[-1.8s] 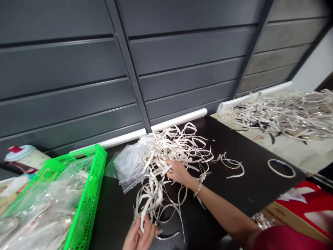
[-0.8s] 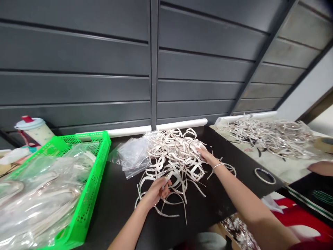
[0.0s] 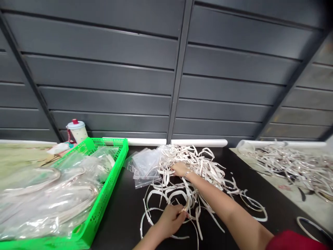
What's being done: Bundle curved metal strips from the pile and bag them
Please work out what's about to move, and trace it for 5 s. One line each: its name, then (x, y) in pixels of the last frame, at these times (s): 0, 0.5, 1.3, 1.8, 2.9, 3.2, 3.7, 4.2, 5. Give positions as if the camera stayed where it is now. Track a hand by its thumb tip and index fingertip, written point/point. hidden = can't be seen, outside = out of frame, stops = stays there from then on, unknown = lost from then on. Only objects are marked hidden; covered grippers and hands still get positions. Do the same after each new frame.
small bundle of curved metal strips: (181, 197) (180, 197) (180, 198) (183, 206) (146, 161) (150, 160) (147, 160) (149, 159) (150, 159)
tangled pile of curved metal strips: (191, 170) (196, 175) (195, 175) (193, 174) (192, 173) (190, 173) stops
left hand: (186, 212)/(189, 221) (189, 216)/(188, 227) (187, 219)/(186, 225) (188, 218)/(186, 226) (128, 165)/(133, 166) (137, 165)/(142, 165) (135, 163)/(139, 163) (137, 164)/(141, 163) (139, 165)/(143, 164)
right hand: (175, 177)/(173, 173) (201, 155)/(197, 152) (188, 172)/(185, 171) (200, 145)/(201, 145) (203, 160)/(198, 159) (188, 165)/(184, 160) (186, 167)/(184, 165) (207, 200)/(206, 186) (215, 180)/(213, 179)

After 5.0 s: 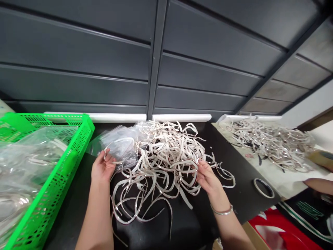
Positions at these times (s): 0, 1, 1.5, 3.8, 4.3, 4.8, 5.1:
left hand: (104, 152)/(108, 151) (109, 152)/(113, 149) (113, 149)/(113, 148) (110, 152)/(114, 151) stops
right hand: (198, 166)/(195, 163) (185, 186)/(182, 183) (191, 151)/(198, 139) unknown

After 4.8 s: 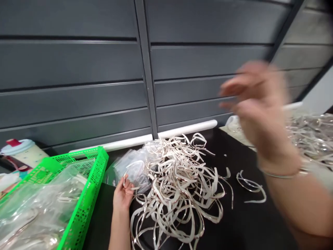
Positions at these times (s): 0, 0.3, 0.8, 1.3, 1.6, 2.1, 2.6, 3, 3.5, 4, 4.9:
small bundle of curved metal strips: (134, 167) (131, 167) (129, 168) (130, 167) (129, 167) (129, 167) (128, 168) (127, 169) (127, 169) (126, 170) (129, 169)
tangled pile of curved metal strips: (178, 182) (178, 177) (177, 176) (178, 180) (178, 179) (179, 180) (178, 180) (183, 180) (186, 176) (184, 178) (183, 182)

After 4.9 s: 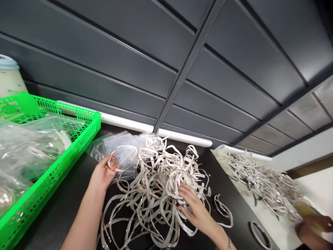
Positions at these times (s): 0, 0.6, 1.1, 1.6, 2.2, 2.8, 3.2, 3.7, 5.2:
small bundle of curved metal strips: (124, 149) (121, 150) (124, 148) (131, 149) (155, 180) (179, 198) (178, 193) (180, 194) (183, 202)
clear zip bag with red seal: hidden hidden hidden hidden hidden hidden (125, 149) (125, 160) (160, 183)
tangled pile of curved metal strips: (166, 184) (168, 182) (175, 171) (191, 174) stops
left hand: (112, 156)/(115, 155) (110, 155)/(113, 155) (111, 156)/(114, 155) (117, 156)/(122, 155) (152, 181)/(154, 186) (166, 184)/(166, 183) (125, 161)/(123, 161) (124, 158)/(114, 166) (166, 207)/(167, 210)
right hand: (182, 208)/(175, 194) (155, 226)/(152, 204) (170, 204)/(167, 188) outside/(109, 246) (173, 209)/(168, 209) (174, 212)/(168, 213) (172, 205)/(168, 210) (179, 202)/(168, 203) (172, 208)/(170, 213)

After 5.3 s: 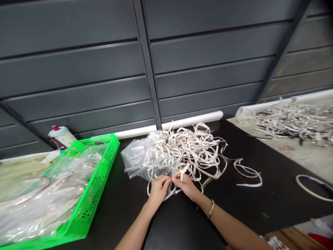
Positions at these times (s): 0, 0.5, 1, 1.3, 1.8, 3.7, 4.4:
small bundle of curved metal strips: (183, 172) (187, 169) (174, 178) (176, 175) (165, 167) (193, 187) (196, 190)
clear zip bag with red seal: (160, 164) (160, 165) (162, 162) (170, 170) (168, 168) (198, 181) (195, 185)
left hand: (170, 179)/(173, 182) (153, 172)/(155, 170) (160, 178)/(164, 172) (177, 191)/(182, 183) (186, 181)/(194, 172) (142, 165)/(147, 164) (143, 153)/(143, 157)
right hand: (172, 178)/(175, 183) (175, 174)/(177, 180) (169, 189)/(165, 187) (172, 183)/(170, 189) (163, 172)/(165, 177) (209, 169)/(214, 177) (207, 177)/(207, 177)

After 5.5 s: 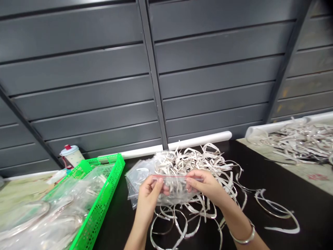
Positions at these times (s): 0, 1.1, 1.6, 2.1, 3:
small bundle of curved metal strips: (176, 193) (180, 219) (139, 181) hidden hidden
clear zip bag with red seal: (174, 190) (175, 202) (137, 175) outside hidden
left hand: (164, 179)/(164, 182) (152, 198)/(152, 180) (119, 168)/(115, 159) (61, 176)/(41, 175) (168, 188)/(173, 180)
right hand: (185, 180)/(185, 183) (189, 188)/(188, 196) (206, 177)/(200, 176) (218, 174)/(212, 176) (199, 183)/(193, 187)

